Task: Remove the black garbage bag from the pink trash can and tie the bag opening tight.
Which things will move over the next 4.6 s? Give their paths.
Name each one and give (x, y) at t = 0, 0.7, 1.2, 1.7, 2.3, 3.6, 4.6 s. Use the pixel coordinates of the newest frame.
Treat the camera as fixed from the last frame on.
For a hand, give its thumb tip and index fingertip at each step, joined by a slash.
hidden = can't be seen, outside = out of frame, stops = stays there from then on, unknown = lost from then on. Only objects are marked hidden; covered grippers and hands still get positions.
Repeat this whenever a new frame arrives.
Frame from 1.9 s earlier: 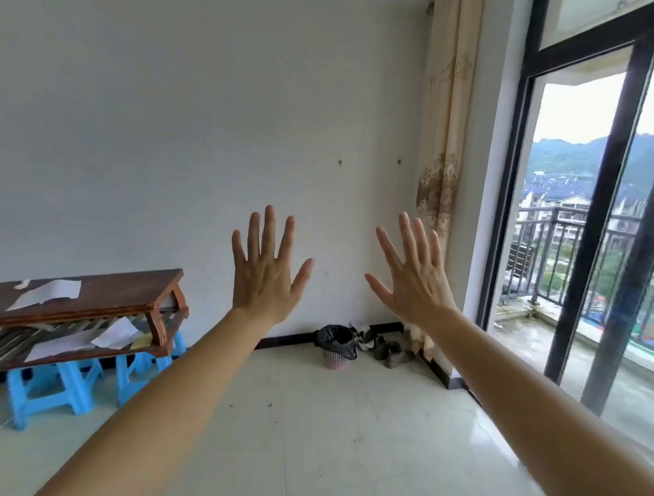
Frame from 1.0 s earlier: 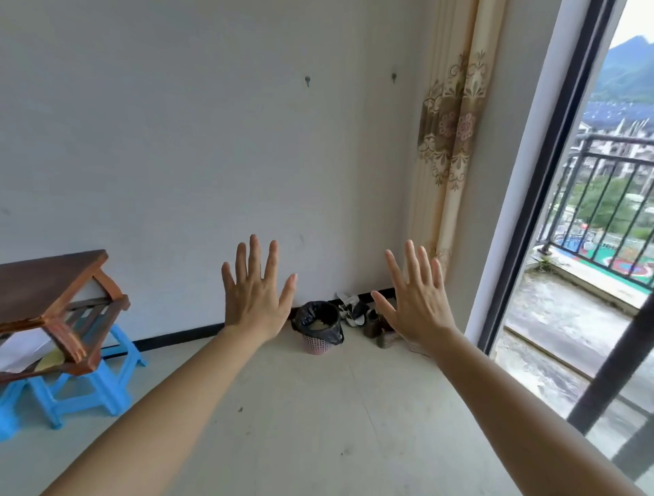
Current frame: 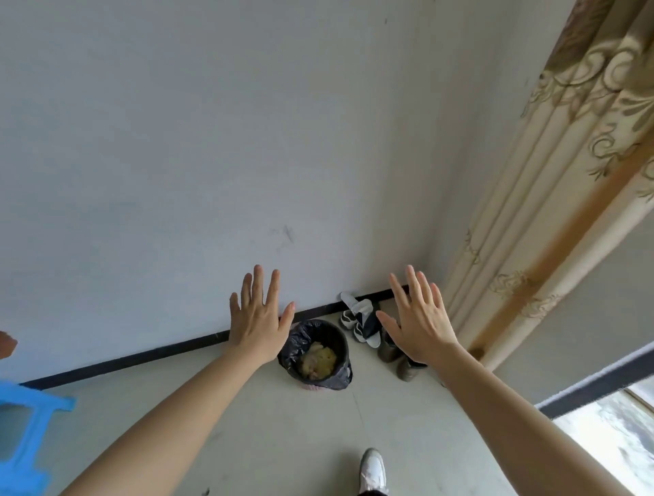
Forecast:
black garbage bag with food scraps: (316, 355) (316, 355) (316, 355) (317, 345) (315, 325) (209, 374) (236, 392)
left hand: (291, 300)/(273, 270) (286, 318)/(275, 315) (270, 344)/(270, 358) (310, 329)/(306, 335) (288, 305)/(288, 307) (175, 356)/(174, 358) (216, 379)/(199, 374)
right hand: (379, 308)/(394, 276) (344, 318)/(355, 311) (354, 358)/(351, 378) (337, 360)/(343, 361) (345, 316)/(349, 321) (245, 336)/(252, 338) (256, 371)/(272, 355)

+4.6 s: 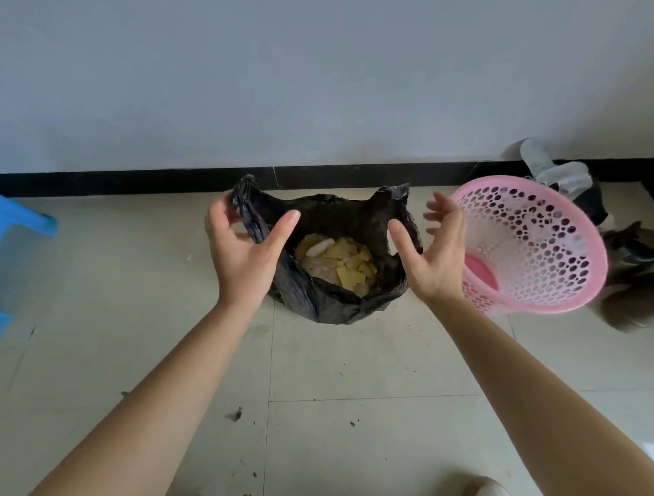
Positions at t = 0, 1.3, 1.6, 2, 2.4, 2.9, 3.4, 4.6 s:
black garbage bag with food scraps: (332, 261) (320, 285) (316, 311) (312, 308) (321, 307) (323, 323) (322, 324) (324, 317)
left hand: (290, 213)/(245, 195) (265, 215)/(255, 218) (295, 230)/(294, 230) (258, 209)/(260, 221) (275, 240)/(285, 239) (302, 252)/(281, 268) (305, 246)/(313, 252) (291, 247)/(288, 242)
right hand: (395, 220)/(433, 196) (343, 222)/(345, 238) (333, 261)/(326, 256) (328, 264)/(325, 267) (350, 244)/(344, 257) (324, 270)/(327, 284) (334, 228)/(333, 230) (330, 270)/(328, 278)

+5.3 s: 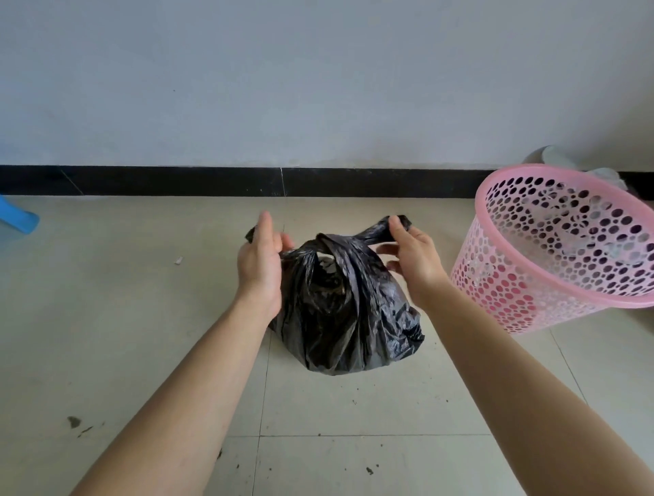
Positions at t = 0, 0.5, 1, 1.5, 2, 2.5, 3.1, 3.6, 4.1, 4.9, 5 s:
black garbage bag with food scraps: (345, 307) (343, 303) (340, 304) (335, 314) (334, 303) (327, 307) (336, 341) (338, 350) (343, 328) (333, 312) (334, 315)
left hand: (263, 220)/(269, 248) (234, 243)/(251, 259) (316, 256)/(317, 260) (311, 282)/(312, 294) (277, 262)/(299, 268) (309, 238)/(301, 228) (327, 259)/(319, 262) (329, 261)/(342, 279) (298, 241)/(315, 260) (313, 285)/(288, 268) (317, 287)/(295, 269)
right hand: (395, 218)/(384, 230) (416, 238)/(409, 255) (377, 257)/(371, 264) (361, 282)/(364, 292) (380, 269)/(381, 279) (345, 249)/(354, 261) (341, 270)/(341, 281) (332, 246)/(336, 233) (379, 210)/(361, 235) (358, 257)/(356, 229) (345, 279)/(331, 247)

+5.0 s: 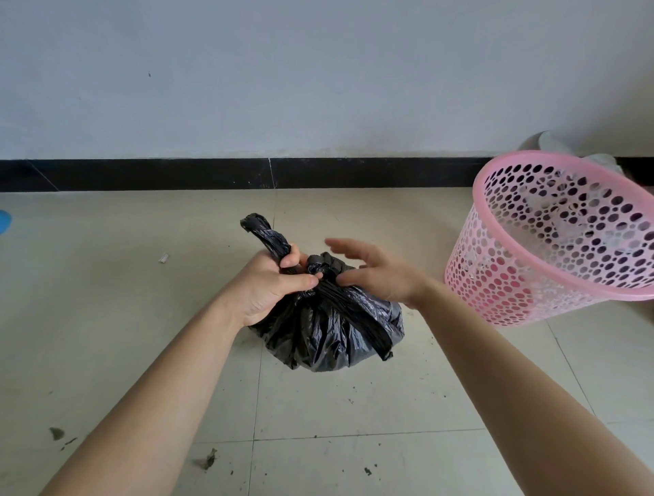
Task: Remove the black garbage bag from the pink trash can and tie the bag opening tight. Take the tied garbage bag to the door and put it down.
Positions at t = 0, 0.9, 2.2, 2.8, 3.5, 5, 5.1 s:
black garbage bag with food scraps: (327, 316) (332, 324) (330, 331) (316, 326) (311, 322) hidden hidden
left hand: (309, 286)/(285, 268) (307, 272)/(309, 258) (311, 270)/(301, 263) (295, 271)/(286, 264) (265, 278)/(263, 290) unknown
right hand: (338, 277)/(323, 243) (327, 284)/(327, 276) (334, 264)/(334, 264) (317, 270)/(308, 261) (349, 286)/(369, 270) unknown

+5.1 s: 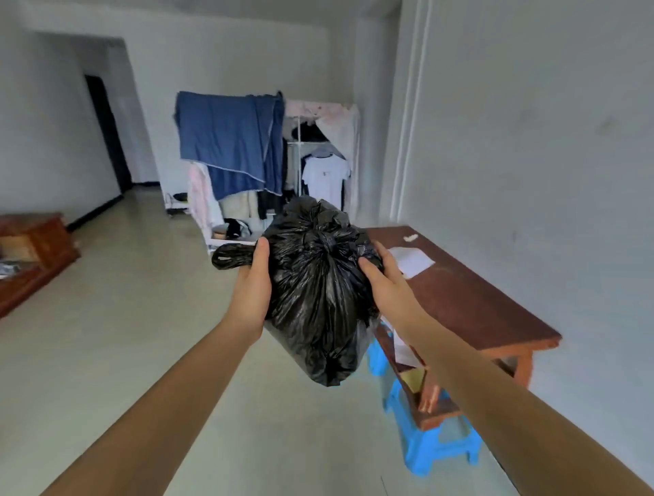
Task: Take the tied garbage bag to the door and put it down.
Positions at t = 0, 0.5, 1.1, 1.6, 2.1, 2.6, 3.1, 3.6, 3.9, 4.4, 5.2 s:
black garbage bag with food scraps: (319, 289) (88, 242) (28, 180) (23, 159) (71, 147) (77, 144) (96, 140) (99, 134) (97, 133) (110, 132) (107, 128)
left hand: (266, 233)/(276, 250) (41, 218)/(70, 234) outside/(4, 183) outside/(13, 164) (54, 136)/(62, 148) (62, 136)/(68, 147) (86, 135)/(89, 141) (89, 131)/(92, 134) (88, 130)/(91, 133) (102, 128)/(105, 131) (100, 126)/(102, 128)
right hand: (361, 257)/(371, 239) (139, 221)/(152, 210) (64, 172)/(75, 169) (53, 156)/(61, 153) (90, 144)/(97, 143) (93, 143)/(99, 142) (108, 140)/(112, 140) (109, 134)/(110, 134) (106, 133)/(108, 133) (118, 132)/(119, 132) (114, 129)/(116, 130)

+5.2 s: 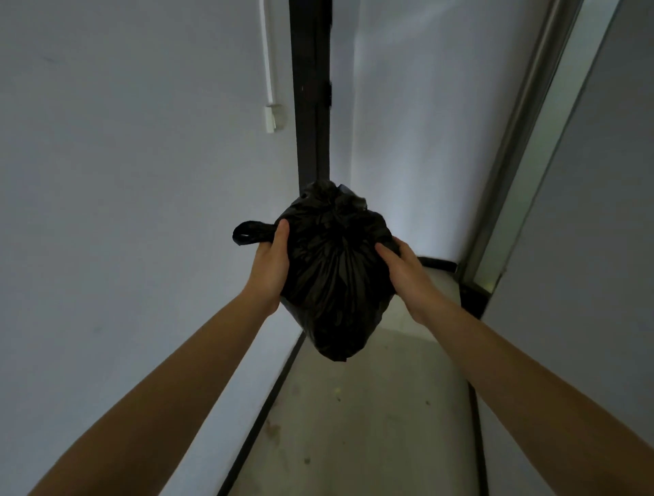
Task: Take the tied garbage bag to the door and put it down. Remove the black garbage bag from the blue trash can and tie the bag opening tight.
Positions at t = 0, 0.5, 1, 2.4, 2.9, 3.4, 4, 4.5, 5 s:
black garbage bag with food scraps: (335, 271) (345, 209) (327, 255) (328, 253) hidden hidden hidden hidden hidden
left hand: (285, 220)/(295, 225) (319, 203)/(321, 212) (309, 272)/(309, 279) (327, 210)/(321, 205) (378, 91)/(372, 75) (529, 154)/(543, 131) unknown
right hand: (375, 241)/(380, 235) (361, 219)/(363, 218) (339, 281)/(340, 283) (355, 214)/(359, 209) (424, 98)/(438, 80) (586, 217)/(652, 182) unknown

